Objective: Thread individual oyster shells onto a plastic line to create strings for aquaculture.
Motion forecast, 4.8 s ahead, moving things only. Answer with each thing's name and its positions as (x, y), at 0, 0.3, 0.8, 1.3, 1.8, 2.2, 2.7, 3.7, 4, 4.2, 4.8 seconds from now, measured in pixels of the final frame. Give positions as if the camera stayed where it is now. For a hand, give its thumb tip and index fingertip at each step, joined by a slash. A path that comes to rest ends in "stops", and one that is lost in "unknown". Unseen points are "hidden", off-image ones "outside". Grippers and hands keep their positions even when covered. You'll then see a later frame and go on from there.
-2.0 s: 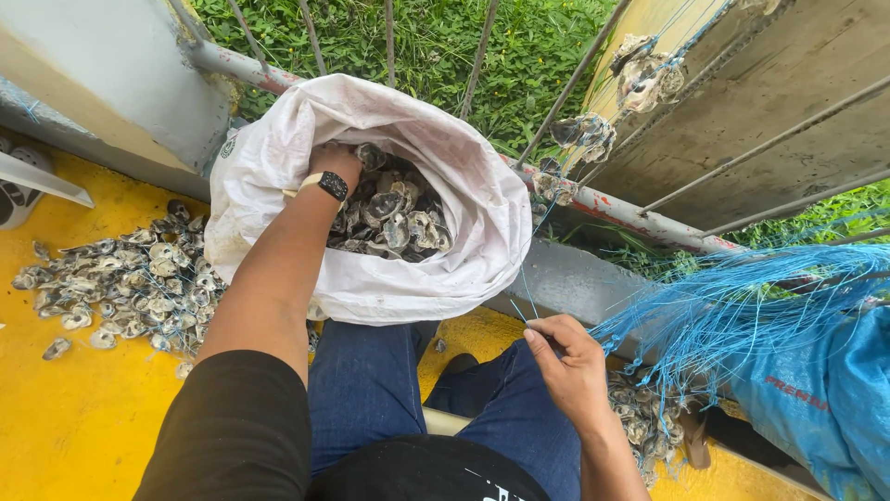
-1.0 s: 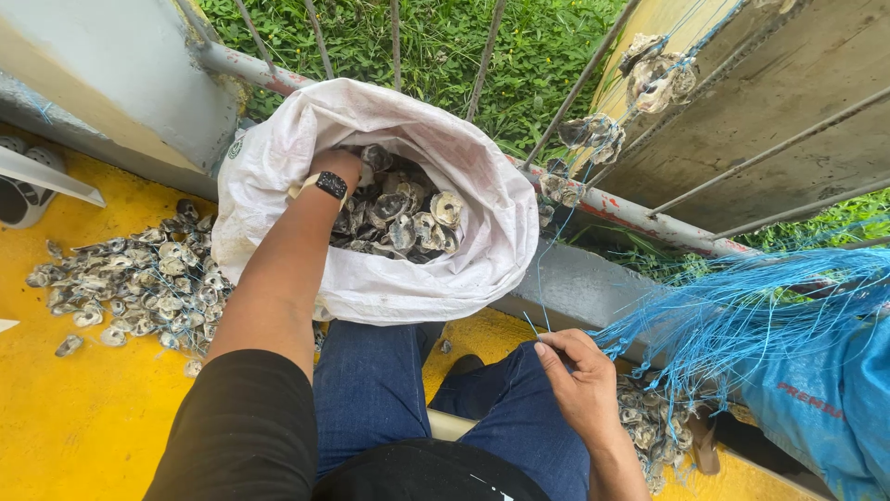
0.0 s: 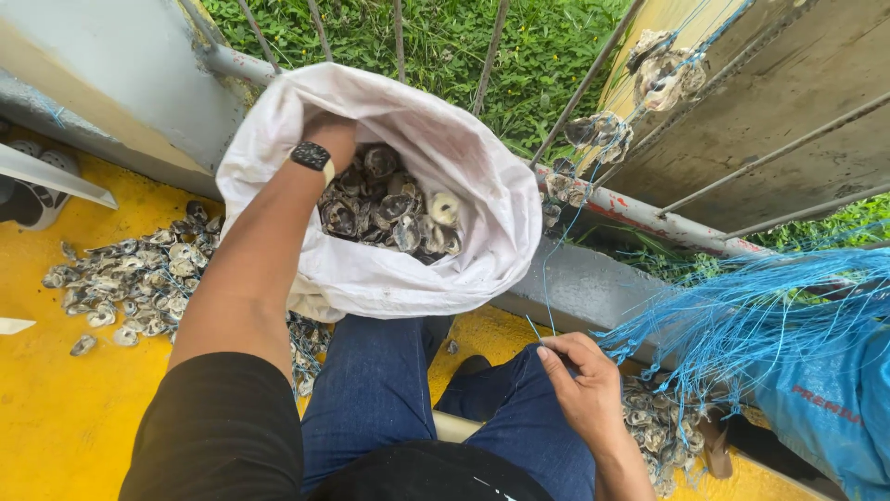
blue plastic line strung with shells: (545, 285) (548, 287) (537, 289) (532, 295) (535, 316) (548, 322) (548, 320) (549, 293) stops
pale oval oyster shell: hidden hidden (381, 178) (500, 290) (513, 319) (520, 334) (523, 320) (414, 200) stops
left hand: (351, 143)/(355, 128) (340, 144)/(344, 137) (370, 164)/(380, 157) (490, 277)/(509, 264) (508, 301)/(524, 271) (512, 316)/(532, 277) (505, 300)/(521, 276) (315, 163)/(313, 157) (346, 151)/(343, 144) (342, 158)/(341, 157) (300, 140)/(301, 133)
right hand: (543, 353)/(545, 343) (542, 354)/(544, 345) (539, 346)/(539, 334) (535, 330)/(534, 319) (537, 353)/(535, 342) (546, 367)/(547, 353) (551, 367)/(551, 355) stops

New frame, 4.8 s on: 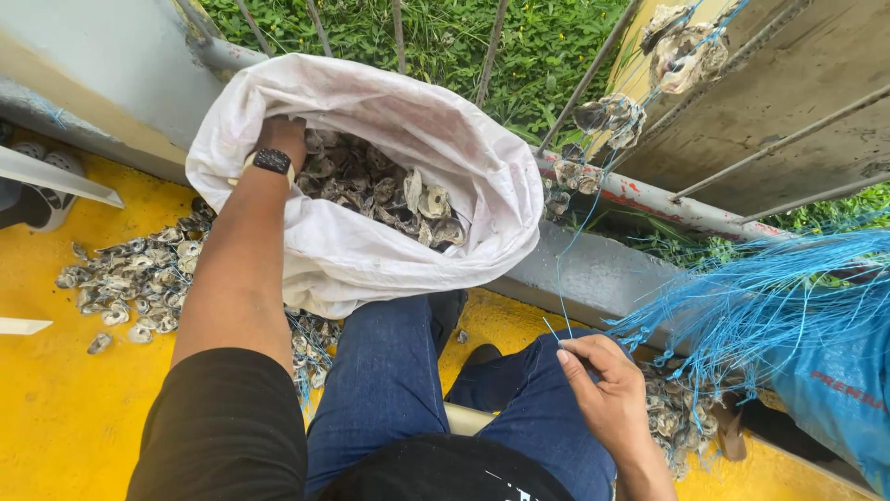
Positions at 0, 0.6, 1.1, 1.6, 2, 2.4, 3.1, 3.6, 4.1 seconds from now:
blue plastic line strung with shells: (560, 281) (555, 280) (524, 282) (545, 273) stops
large cream oyster shell with dark inner spot: hidden hidden (479, 256) (434, 217) stops
left hand: (300, 134)/(302, 127) (325, 146)/(326, 143) (461, 238)/(470, 242) (319, 158)/(324, 156) (322, 166)/(319, 157) (329, 159)/(327, 151) (319, 167)/(322, 165) (312, 162)/(313, 156) (399, 207)/(407, 199)
right hand: (561, 358)/(563, 344) (560, 352)/(561, 342) (530, 310)/(531, 299) (558, 339)/(559, 328) (553, 346)/(554, 335) (552, 347)/(552, 337) (554, 352)/(555, 340) (554, 353)/(555, 341) (549, 353)/(548, 341)

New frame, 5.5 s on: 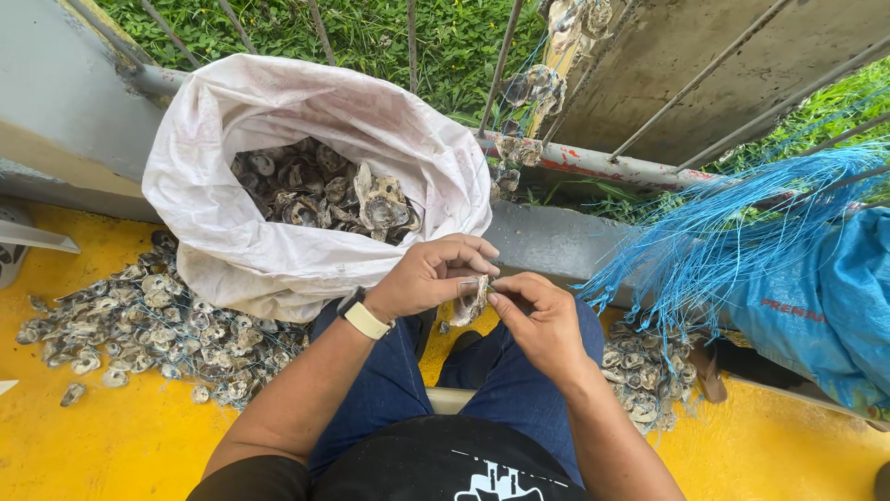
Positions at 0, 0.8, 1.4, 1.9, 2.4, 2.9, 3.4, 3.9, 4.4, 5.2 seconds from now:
blue plastic line strung with shells: (491, 273) (493, 278) (525, 284) (534, 277) (546, 269) (590, 149) (597, 139) (534, 269) (524, 262) (518, 219)
tan and white oyster shell: (470, 299) (482, 293) hidden hidden hidden (558, 227) (555, 223) (558, 216) (544, 203) (513, 140)
left hand: (475, 288)/(491, 272) (494, 298)/(503, 254) (521, 239)/(538, 225) (534, 216)/(558, 199) (544, 205)/(568, 179) (561, 200)/(569, 186) (551, 199)/(561, 180) (552, 196)/(567, 174) (552, 179)/(549, 175) (290, 141)/(294, 137)
right hand: (494, 299)/(493, 289) (507, 303)/(508, 296) (524, 344)/(522, 336) (520, 374)/(514, 368) (531, 387)/(528, 383) (617, 174)/(614, 172) (578, 167)/(586, 156) (520, 329)/(521, 327) (511, 329)/(510, 325) (533, 279)/(528, 263)

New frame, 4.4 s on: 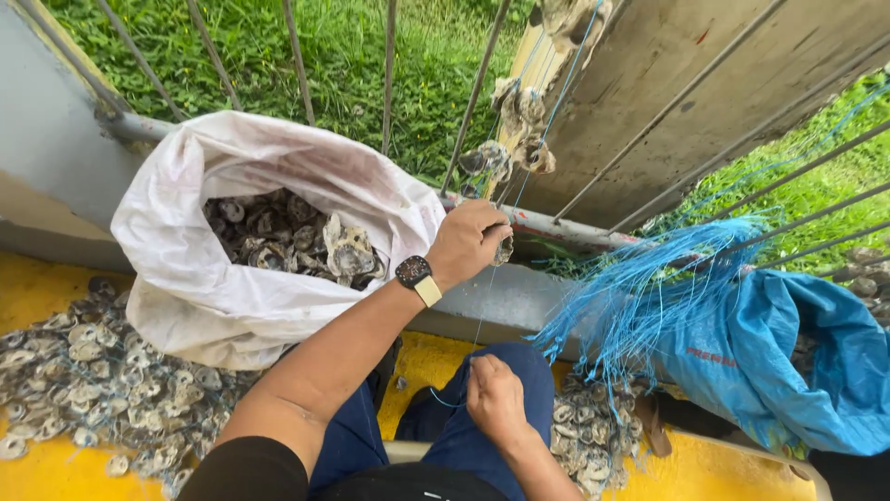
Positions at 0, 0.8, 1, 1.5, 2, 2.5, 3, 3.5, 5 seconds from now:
blue plastic line strung with shells: (485, 303) (479, 265) (482, 261) (495, 263) (479, 262) (471, 256) (480, 261) (461, 270) (465, 296)
tan and white oyster shell: (501, 248) (473, 195) stops
small grey oyster shell: hidden hidden hidden hidden (340, 216) (425, 273) (444, 288) (452, 305) hidden
left hand: (508, 229)/(505, 226) (267, 191)/(270, 189) (250, 213)/(249, 215) (269, 219)/(257, 214) (326, 217)/(333, 212) (409, 276)/(415, 268) (427, 295)/(430, 285) (449, 312)/(460, 276) (446, 323)/(461, 309)
right hand: (474, 370)/(473, 366) (493, 320)/(488, 305) (487, 322)/(484, 309) (490, 328)/(493, 320) (466, 330)/(467, 320) (446, 321)/(443, 311) (452, 321)/(449, 312) (462, 323)/(457, 316) (468, 391)/(465, 386)

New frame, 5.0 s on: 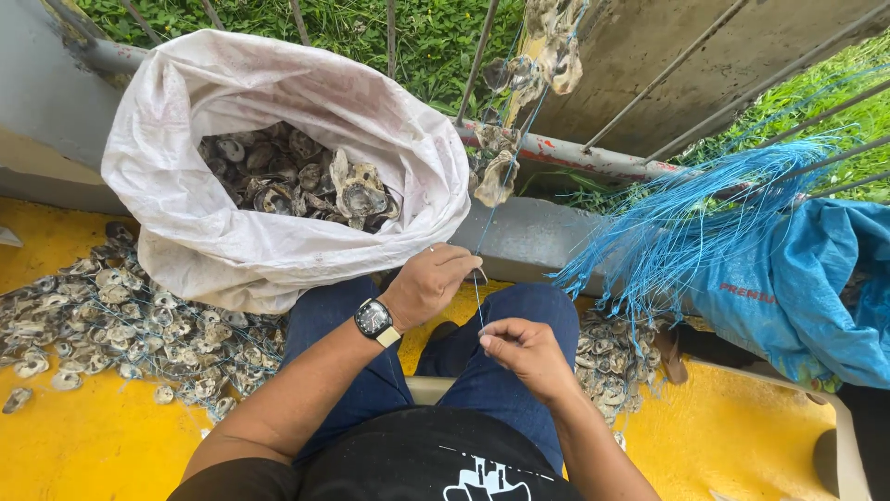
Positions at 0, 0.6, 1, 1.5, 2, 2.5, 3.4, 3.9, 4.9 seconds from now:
blue plastic line strung with shells: (481, 244) (482, 272) (508, 253) (509, 251) (490, 293) (482, 293) (505, 249) (482, 243) (491, 251)
large cream oyster shell with dark inner spot: (362, 192) (362, 192) (362, 192) (362, 192) (362, 192) (362, 192) (362, 193) (421, 249) (440, 269)
small grey oyster shell: hidden hidden (495, 301) (491, 294) (492, 273) (491, 254) (490, 218) stops
left hand: (461, 273)/(477, 258) (464, 265)/(482, 252) (481, 281)/(487, 272) (475, 279)/(481, 268) (484, 285)/(490, 271) (492, 269)/(488, 269) (362, 184)/(364, 177) (428, 236)/(436, 231) (450, 254)/(458, 249)
right hand: (484, 341)/(481, 336) (489, 354)/(486, 355) (527, 254)/(527, 250) (497, 262)/(499, 259) (485, 335)/(484, 331) (476, 332)/(476, 328) (501, 299)/(501, 285) (480, 283)/(476, 266) (479, 289)/(476, 276)

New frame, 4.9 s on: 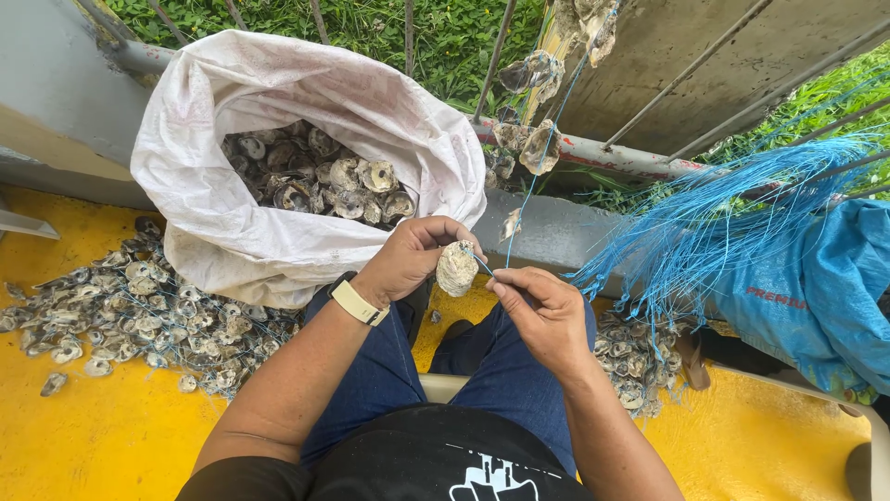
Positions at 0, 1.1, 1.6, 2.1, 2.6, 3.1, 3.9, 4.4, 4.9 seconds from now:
blue plastic line strung with shells: (509, 250) (564, 216) (540, 211) (538, 220) (544, 222) (534, 221) (554, 235) (544, 229) (532, 229)
large cream oyster shell with dark inner spot: (456, 269) (501, 257) (494, 297) (495, 293) (496, 289) (498, 284) (502, 275) (490, 321) (497, 330)
left hand: (467, 253)/(474, 248) (475, 277)/(489, 265) (496, 266)/(500, 257) (498, 291)/(504, 277) (492, 276)/(504, 265) (489, 278)/(500, 268) (486, 285)/(490, 275) (493, 279)/(498, 272) (501, 298)/(509, 288)
right hand: (496, 289)/(493, 276) (520, 264)/(522, 266) (508, 271)/(502, 267) (512, 289)/(511, 291) (510, 282)/(508, 280) (504, 280)/(500, 273) (514, 273)/(509, 272) (501, 291)/(495, 282) (518, 296)/(514, 293)

